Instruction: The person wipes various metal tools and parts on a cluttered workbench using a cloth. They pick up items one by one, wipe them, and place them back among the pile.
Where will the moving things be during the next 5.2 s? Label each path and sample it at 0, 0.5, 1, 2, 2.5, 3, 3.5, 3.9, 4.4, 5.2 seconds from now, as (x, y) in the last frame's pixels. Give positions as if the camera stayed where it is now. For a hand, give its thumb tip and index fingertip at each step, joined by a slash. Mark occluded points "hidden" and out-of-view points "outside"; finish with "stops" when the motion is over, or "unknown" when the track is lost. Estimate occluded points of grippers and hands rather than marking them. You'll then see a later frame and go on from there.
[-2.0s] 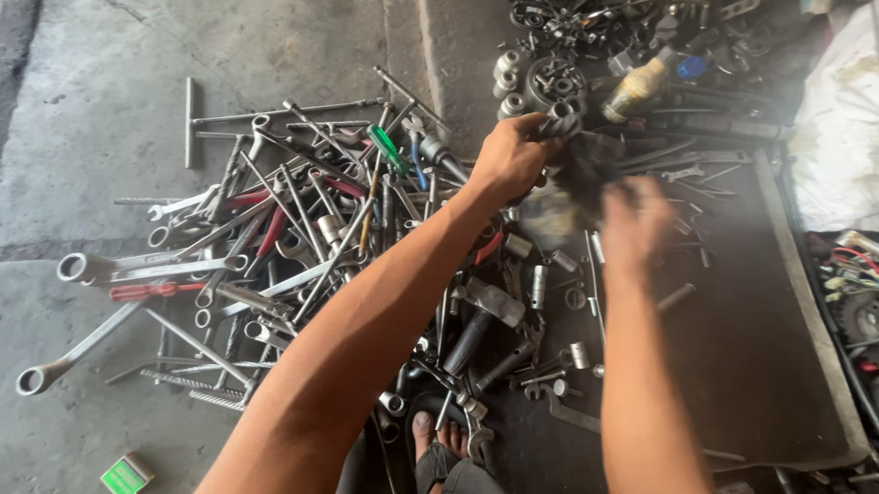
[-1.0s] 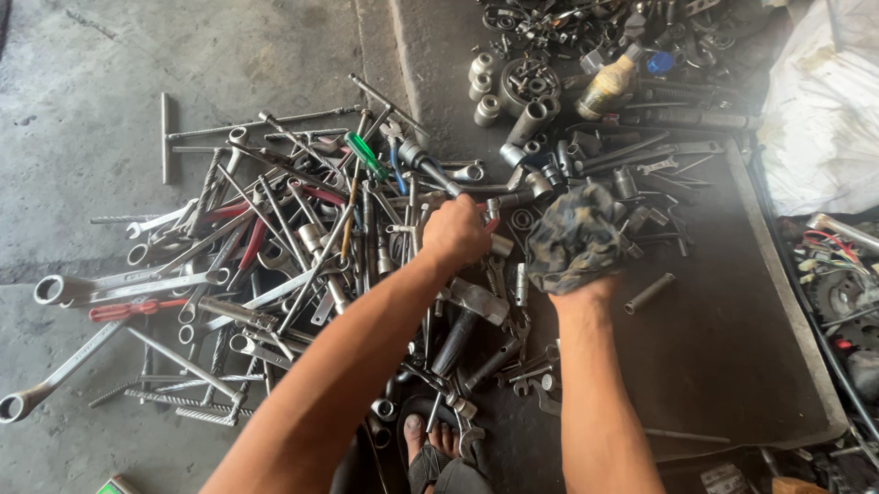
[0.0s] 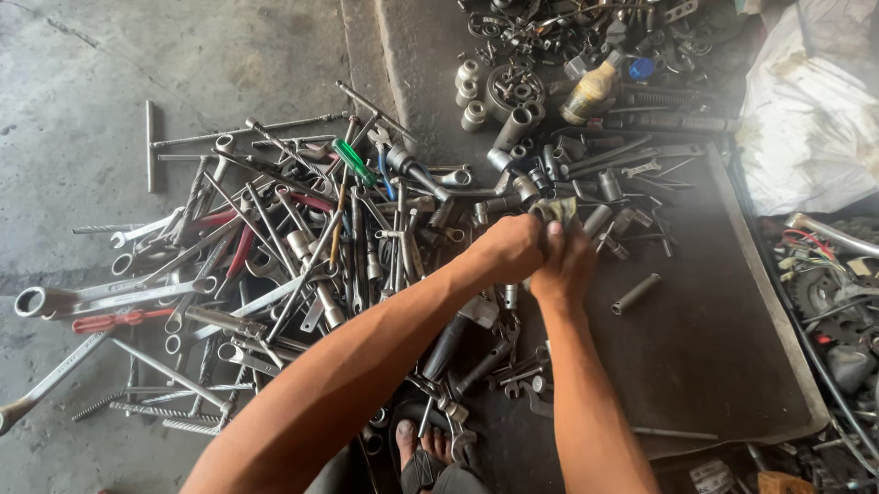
dirty grey cloth: (555, 217) (553, 255) (546, 242) (609, 248) (585, 229) (554, 240) (562, 273) (499, 310) (486, 325) (551, 276)
red-handled pliers: (556, 221) (551, 219) (547, 218) (555, 249) (565, 224) (557, 249) (530, 229) (535, 235) (511, 252) (591, 200)
left hand: (542, 254)/(531, 258) (541, 266)/(545, 263) (537, 239)/(533, 229) (536, 242)/(538, 247) (569, 242)/(544, 234) (533, 276)/(542, 253) (520, 255)/(521, 233) (521, 223)/(512, 220) (507, 228)/(498, 240) (537, 216)/(516, 218)
right hand: (559, 226)/(554, 218) (589, 209)/(570, 221) (563, 234)/(543, 222) (653, 235)/(639, 222) (604, 215)/(587, 218) (568, 221)/(543, 229) (613, 251)/(575, 243) (535, 240)/(521, 245) (512, 264)/(499, 265) (575, 219)/(570, 224)

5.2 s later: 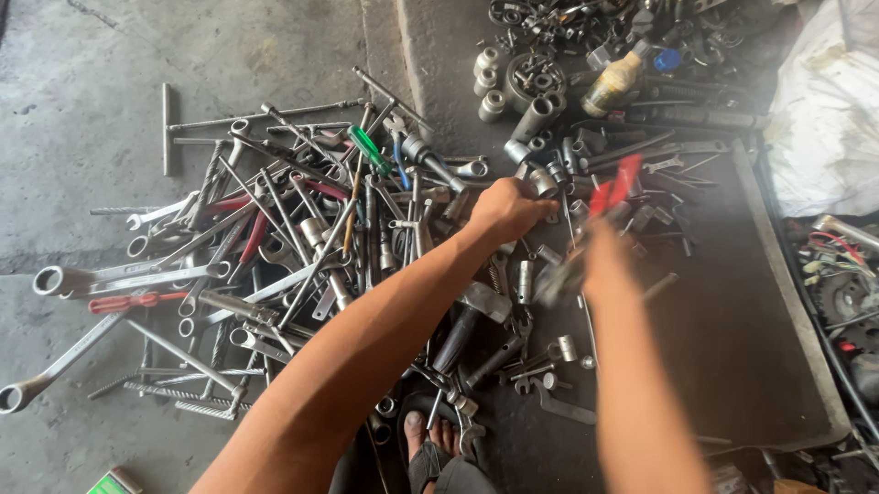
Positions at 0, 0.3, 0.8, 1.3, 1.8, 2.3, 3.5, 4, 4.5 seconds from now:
dirty grey cloth: (566, 272) (615, 225) (522, 203) (454, 153) (441, 140) (452, 182) (484, 234) (536, 222) (475, 247)
red-handled pliers: (611, 195) (632, 193) (667, 190) stops
large socket with extension bar: (429, 158) (429, 158) (429, 158) (444, 170) (458, 180) (472, 221) (553, 216) (532, 236) (505, 254)
left hand: (556, 210)/(533, 211) (473, 232)/(470, 226) (518, 226)/(508, 206) (455, 143)/(444, 132) (431, 133)/(421, 124) (455, 151)/(439, 162) (497, 206)/(484, 223) (566, 194)/(561, 177) (516, 220)/(526, 216)
right hand: (593, 215)/(587, 219) (650, 180)/(641, 181) (547, 187)/(528, 190) (491, 217)/(493, 199) (455, 188)/(469, 182) (479, 236)/(468, 246) (550, 253)/(537, 269) (515, 253)/(508, 276) (519, 290)/(507, 310)

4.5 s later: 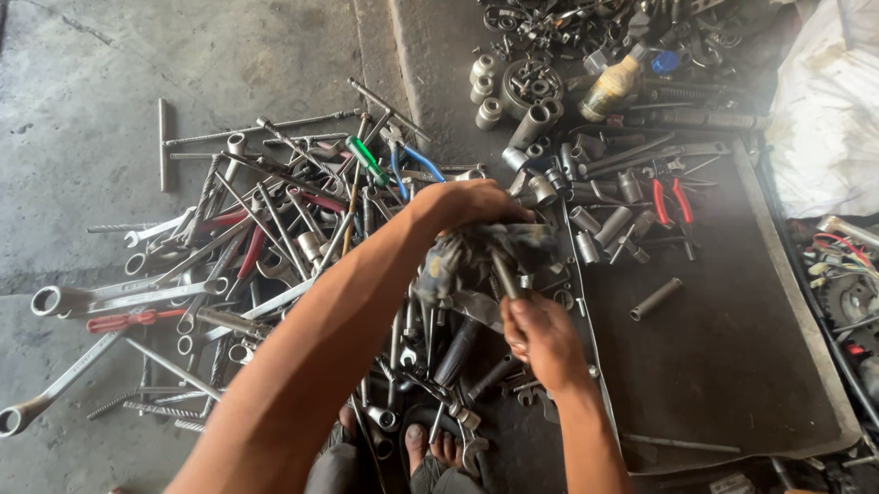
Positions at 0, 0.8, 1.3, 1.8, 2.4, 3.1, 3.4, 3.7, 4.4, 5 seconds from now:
dirty grey cloth: (474, 258) (468, 246) (470, 234) (467, 258) (486, 295) (505, 239) (426, 198) (461, 193) (530, 182) (597, 212)
large socket with extension bar: (503, 272) (505, 273) (543, 232) (505, 222) (529, 251) (543, 239) (650, 263) (642, 276) stops
left hand: (515, 230)/(525, 226) (490, 196)/(482, 217) (463, 179)/(467, 194) (493, 249)/(481, 236) (526, 270)/(498, 273) (469, 160)/(480, 184) (397, 142)/(403, 161) (470, 163)/(456, 143) (537, 203)/(548, 196) (477, 263)/(474, 263)
right hand: (519, 304)/(507, 323) (525, 287)/(512, 302) (546, 274)/(532, 285) (562, 227)/(554, 221) (551, 228)/(532, 242) (600, 231)/(582, 227) (675, 294)/(654, 285) (638, 270)/(619, 270) (575, 176)/(553, 169) (634, 197)/(618, 189)

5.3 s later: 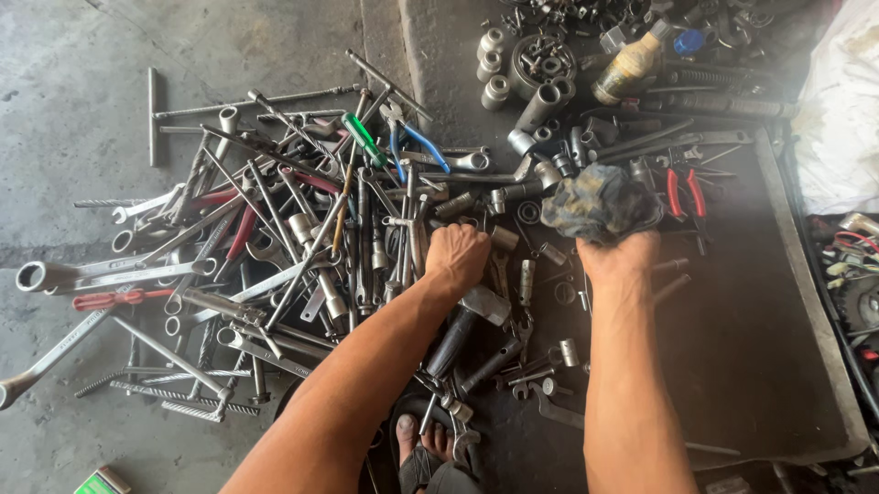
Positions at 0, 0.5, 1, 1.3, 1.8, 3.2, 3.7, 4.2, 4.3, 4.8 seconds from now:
dirty grey cloth: (600, 204) (582, 231) (555, 211) (540, 195) (539, 207) (517, 242) (507, 277) (657, 210) (640, 208) (513, 148)
thin metal hex key: hidden hidden (560, 196) (549, 196) (542, 199) (552, 188) hidden hidden hidden (725, 222)
left hand: (467, 253)/(462, 257) (540, 200)/(540, 202) (552, 216)/(545, 190) (522, 210)/(512, 214) (524, 210)/(520, 208) (536, 168)/(527, 173) (533, 245)/(541, 225) (443, 191)/(438, 164) (455, 198)/(445, 172) (474, 150)/(480, 155)
right hand: (641, 190)/(625, 178) (620, 224)/(612, 205) (584, 200)/(565, 184) (576, 195)/(560, 181) (561, 198)/(557, 186) (571, 204)/(548, 206) (556, 213)/(548, 217) (711, 192)/(692, 176) (675, 182)/(659, 171) (571, 184)/(552, 187)

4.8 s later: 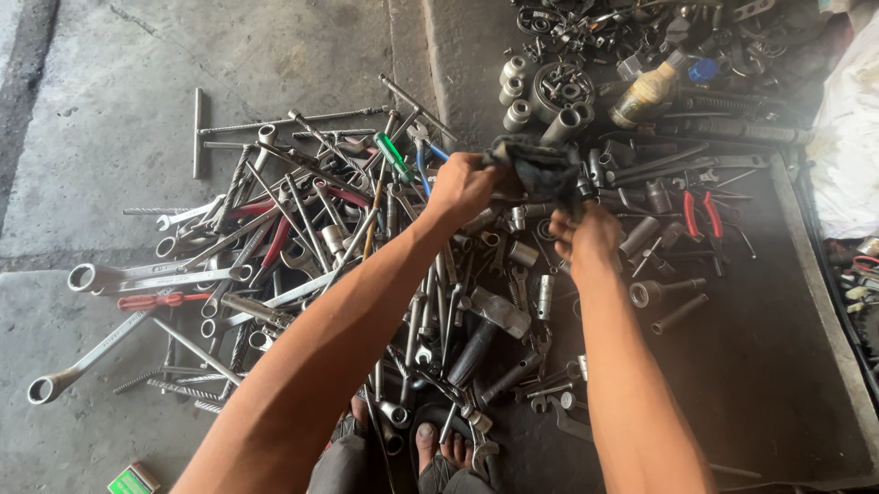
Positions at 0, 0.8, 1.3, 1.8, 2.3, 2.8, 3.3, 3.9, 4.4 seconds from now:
dirty grey cloth: (536, 167) (519, 212) (543, 201) (542, 236) (551, 226) (535, 210) (486, 203) (484, 212) (546, 208)
short steel socket: (567, 220) (550, 229) (560, 225) (566, 212) (573, 198) (580, 184) (544, 226) (572, 200) hidden
left hand: (498, 168)/(504, 173) (532, 200)/(521, 196) (543, 163)/(539, 161) (552, 188)/(539, 190) (572, 225)/(559, 203) (529, 170)/(537, 185) (477, 170)/(479, 175) (483, 174)/(482, 185) (547, 206)/(533, 212)
right hand: (591, 203)/(571, 205) (553, 226)/(540, 225) (580, 202)/(561, 216) (570, 186)/(564, 187) (563, 183)/(540, 210) (601, 195)/(582, 178) (540, 236)/(548, 210) (565, 211)/(586, 191) (568, 222)/(552, 222)

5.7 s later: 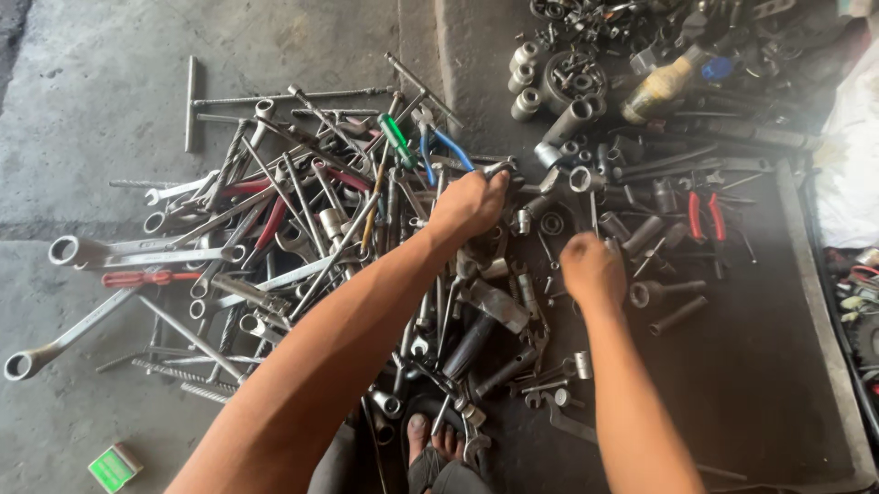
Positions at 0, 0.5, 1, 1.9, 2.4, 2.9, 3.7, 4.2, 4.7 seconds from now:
dirty grey cloth: (492, 213) (509, 229) (507, 230) (471, 188) (574, 237) (576, 234) (546, 241) (550, 231) (545, 215)
long chrome socket: (527, 291) (527, 291) (535, 271) (539, 228) hidden hidden hidden hidden hidden
left hand: (506, 169)/(489, 188) (540, 191)/(524, 184) (535, 195)/(520, 192) (554, 173)/(531, 164) (620, 195)/(580, 218) (574, 214)/(530, 237) (553, 202)/(527, 229) (559, 197)/(548, 215) (551, 221)/(543, 203)
right hand: (569, 244)/(575, 238) (551, 248)/(550, 237) (533, 276)/(550, 266) (550, 226)/(540, 235) (584, 210)/(571, 218) (585, 210)/(559, 224) (549, 244)/(541, 262) (574, 238)/(558, 246) (536, 241)/(528, 247)

